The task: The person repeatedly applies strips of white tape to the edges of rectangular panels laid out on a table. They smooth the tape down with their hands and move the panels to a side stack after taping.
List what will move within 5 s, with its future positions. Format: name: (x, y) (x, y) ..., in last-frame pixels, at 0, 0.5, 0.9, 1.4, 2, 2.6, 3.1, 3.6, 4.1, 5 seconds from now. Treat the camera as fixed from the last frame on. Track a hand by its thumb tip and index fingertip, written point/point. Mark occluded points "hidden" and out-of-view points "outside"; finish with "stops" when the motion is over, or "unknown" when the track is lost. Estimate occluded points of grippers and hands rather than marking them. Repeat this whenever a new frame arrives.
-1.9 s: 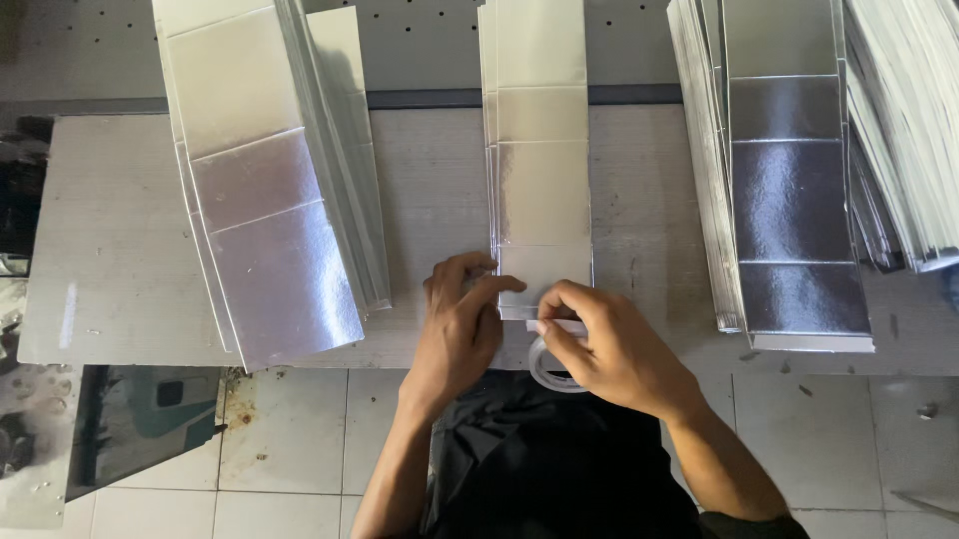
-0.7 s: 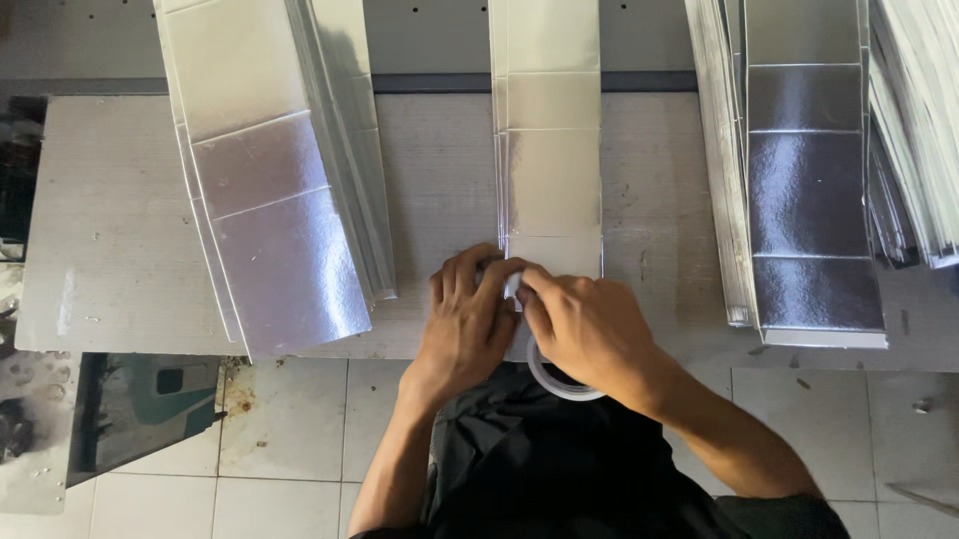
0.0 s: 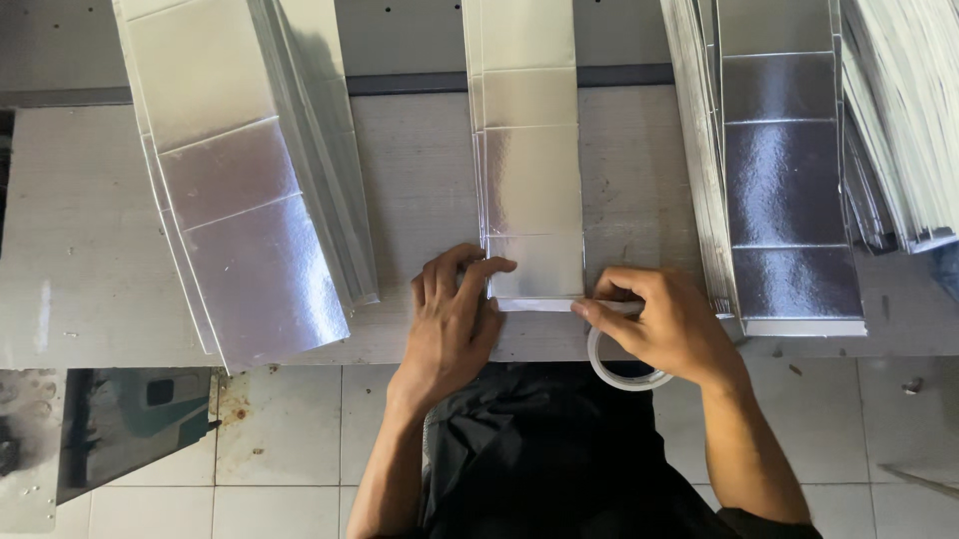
white tape roll: (629, 352) (627, 355) (627, 356) (626, 356) (636, 385) (643, 356) (647, 354) (635, 356) (545, 357) (531, 363)
creased silver foil panel: (532, 127) (532, 127) (532, 127) (532, 127) (532, 127) (550, 105) (784, 128) stops
left hand: (492, 313)/(510, 267) (494, 314)/(510, 268) (505, 297)/(513, 272) (577, 294)/(598, 238) (588, 290)/(593, 233) (600, 269)/(611, 233) (870, 331)/(881, 301) (667, 339)/(670, 311) (474, 302)/(496, 281) (475, 303)/(491, 281)
right hand: (582, 307)/(599, 318) (576, 300)/(603, 313) (577, 303)/(602, 311) (600, 289)/(599, 316) (594, 397)/(639, 387) (643, 305)/(622, 254) (627, 312)/(605, 300) (628, 328)/(646, 336) (510, 307)/(491, 307) (502, 301)/(508, 312)

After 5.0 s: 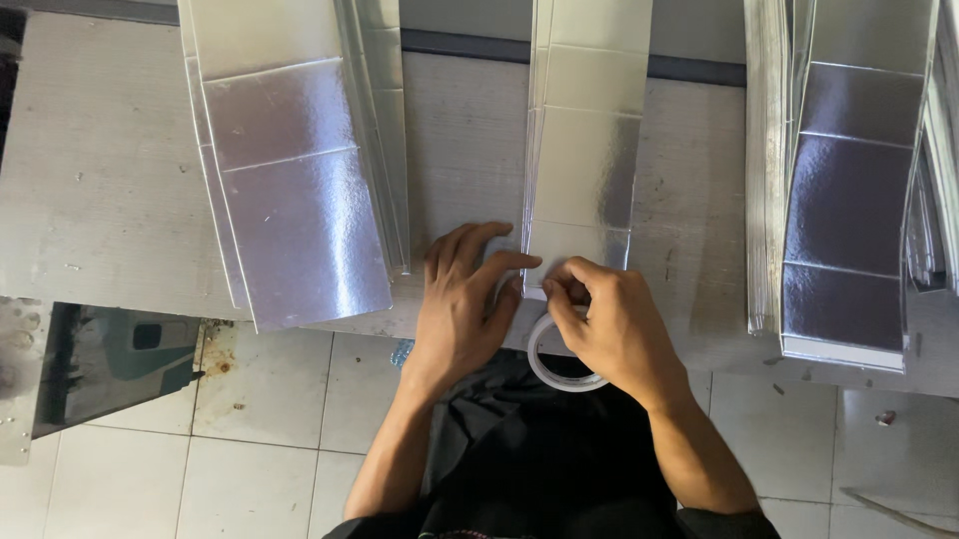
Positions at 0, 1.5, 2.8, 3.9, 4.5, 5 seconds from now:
white tape roll: (568, 353) (671, 362) (668, 366) (702, 362) (712, 357) (663, 358)
creased silver foil panel: (592, 114) (592, 114) (592, 114) (605, 109) (895, 160) (879, 158)
left hand: (514, 285)/(535, 263) (530, 288)/(539, 263) (634, 288)/(638, 224) (633, 287)/(663, 264) (957, 386)/outside (788, 379)/(822, 319)
right hand: (545, 286)/(549, 298) (625, 300)/(646, 315) (642, 298)/(642, 315) (697, 286)/(693, 315) (703, 296)/(692, 311) (681, 306)/(675, 287)

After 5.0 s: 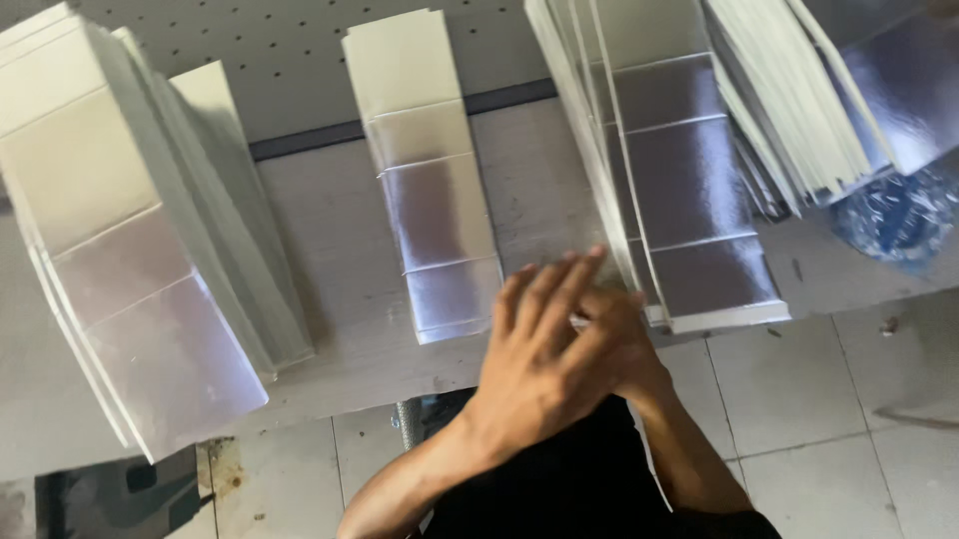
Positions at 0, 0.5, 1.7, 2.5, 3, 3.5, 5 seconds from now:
white tape roll: (538, 365) (503, 377) (479, 387) (549, 359) (548, 363) (545, 365) (548, 381)
left hand: (636, 353)/(632, 293) (399, 338)/(421, 312) (413, 343)/(419, 317) (415, 342)/(423, 316) (417, 342)/(425, 316) (432, 327)/(423, 316) (508, 326)/(490, 264)
right hand: (539, 313)/(531, 296) (471, 342)/(483, 357) (424, 335)/(442, 333) (500, 320)/(520, 329) (495, 320)/(527, 327) (493, 325)/(523, 330) (534, 369)/(546, 371)

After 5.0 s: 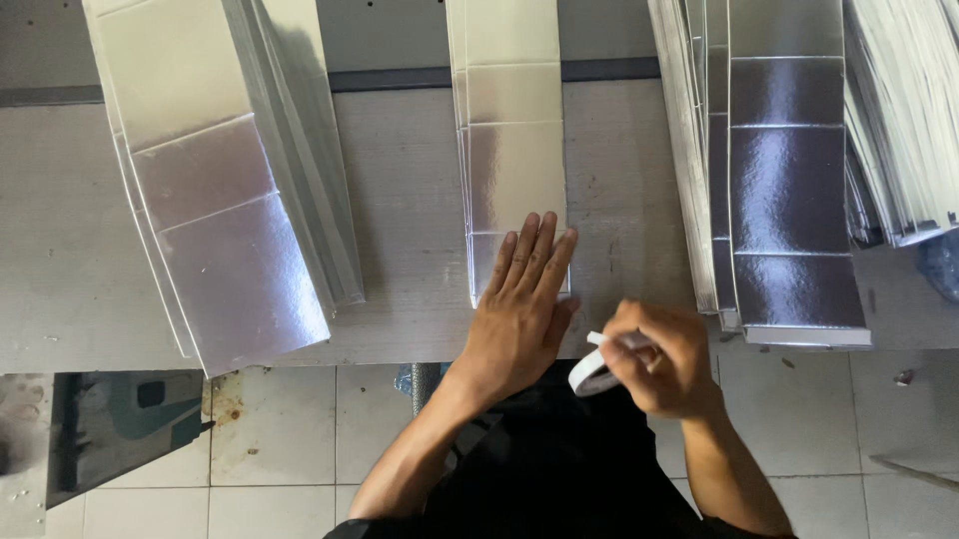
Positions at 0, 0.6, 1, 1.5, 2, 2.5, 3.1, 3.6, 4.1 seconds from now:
white tape roll: (608, 364) (624, 341) (622, 343) (615, 329) (619, 325) (604, 347) (533, 354) (520, 360) (516, 360)
creased silver foil panel: (515, 124) (515, 124) (543, 92) (788, 117) (794, 108) (785, 101) stops
left hand: (576, 302)/(573, 234) (543, 316)/(555, 259) (561, 260)/(578, 228) (913, 360)/(924, 338) (812, 316)/(879, 325) (549, 275)/(567, 252) (462, 293)/(482, 276) (454, 295)/(481, 276) (465, 299)/(481, 278)
right hand: (598, 349)/(606, 354) (632, 278)/(623, 300) (631, 280)/(618, 297) (628, 281)/(619, 291) (626, 281)/(622, 302) (595, 297)/(580, 289) (496, 319)/(496, 325) (479, 301)/(490, 311) (480, 295)/(491, 308)

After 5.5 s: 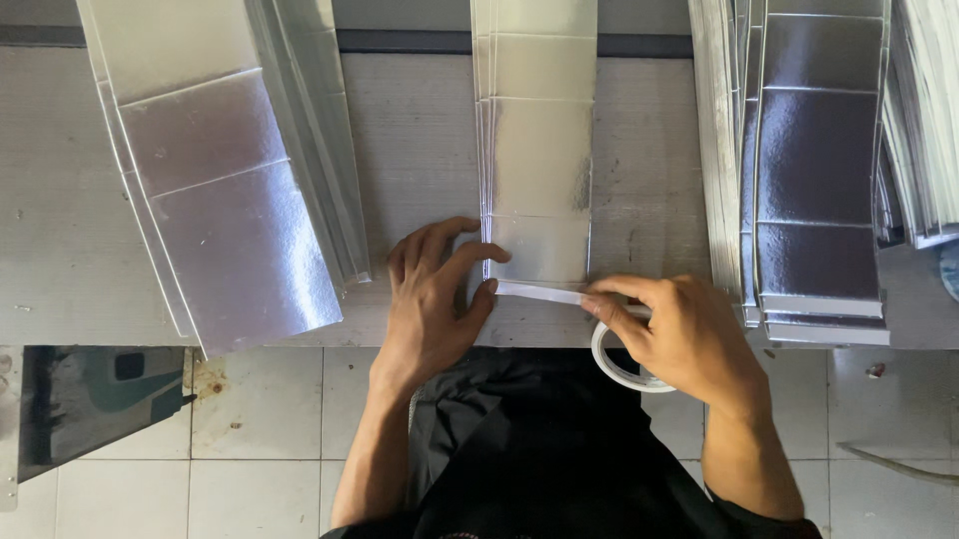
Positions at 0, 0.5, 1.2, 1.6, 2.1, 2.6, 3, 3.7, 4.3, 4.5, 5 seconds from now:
white tape roll: (634, 353) (634, 349) (621, 347) (619, 347) (616, 351) (618, 351) (619, 351) (638, 329) (636, 335) (605, 331) (630, 336)
creased silver foil panel: (542, 100) (542, 100) (542, 100) (542, 100) (542, 100) (542, 100) (542, 100) (542, 100) (727, 81) (878, 103) (819, 111)
left hand: (489, 290)/(502, 260) (491, 291)/(503, 259) (490, 290)/(506, 260) (527, 283)/(513, 259) (506, 277)/(510, 264) (583, 284)/(614, 224) (587, 280)/(602, 214) (578, 311)/(592, 250) (678, 238)/(705, 186) (906, 336)/(926, 299) (906, 307)/(908, 283)
right hand: (593, 304)/(590, 303) (591, 293)/(600, 311) (585, 284)/(612, 314) (583, 285)/(610, 313) (582, 288)/(610, 314) (602, 283)/(606, 315) (604, 287)/(607, 317) (721, 311)/(643, 259) (673, 296)/(623, 269) (632, 276)/(626, 263) (640, 305)/(610, 285)

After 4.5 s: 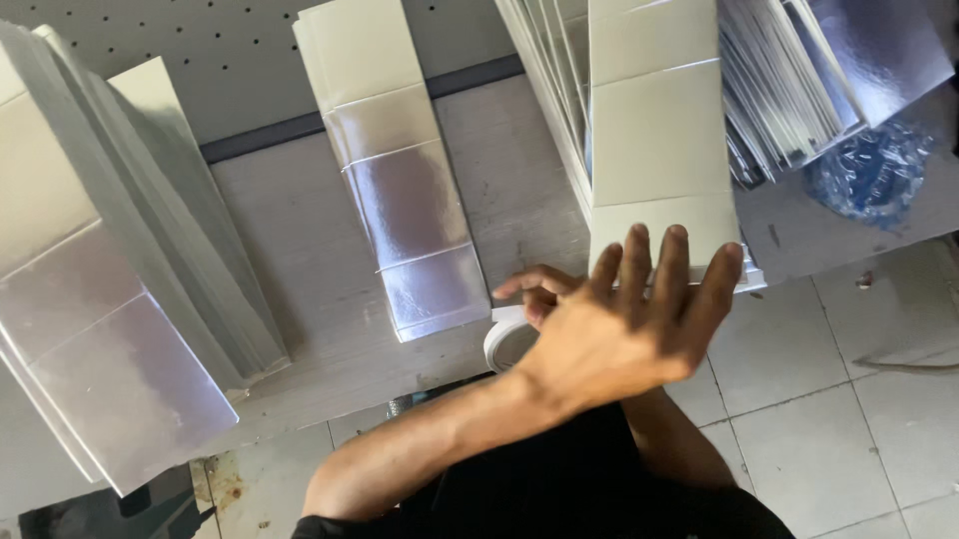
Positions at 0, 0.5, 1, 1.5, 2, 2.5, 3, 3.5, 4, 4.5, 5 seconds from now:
white tape roll: (518, 343) (528, 344) (528, 349) (466, 365) (466, 367) (469, 365) (501, 355) (542, 345) (544, 349) (545, 351) (548, 356)
creased silver foil panel: (656, 78) (637, 89) stops
left hand: (727, 284)/(725, 248) (748, 250)/(745, 226) (524, 305)/(513, 264) (412, 358)/(411, 358) (366, 348)/(388, 320) (382, 336)/(388, 321) (395, 336)/(389, 320) (398, 337)/(393, 319) (445, 323)/(401, 307) (402, 323)/(402, 287) (478, 300)/(454, 245)
right hand: (530, 283)/(518, 273) (524, 314)/(500, 301) (515, 315)/(514, 326) (436, 345)/(435, 347) (402, 329)/(422, 337) (405, 328)/(427, 335) (425, 329)/(459, 320) (479, 316)/(514, 319) (476, 310)/(518, 318) (480, 302)/(511, 315) (495, 304)/(516, 326)

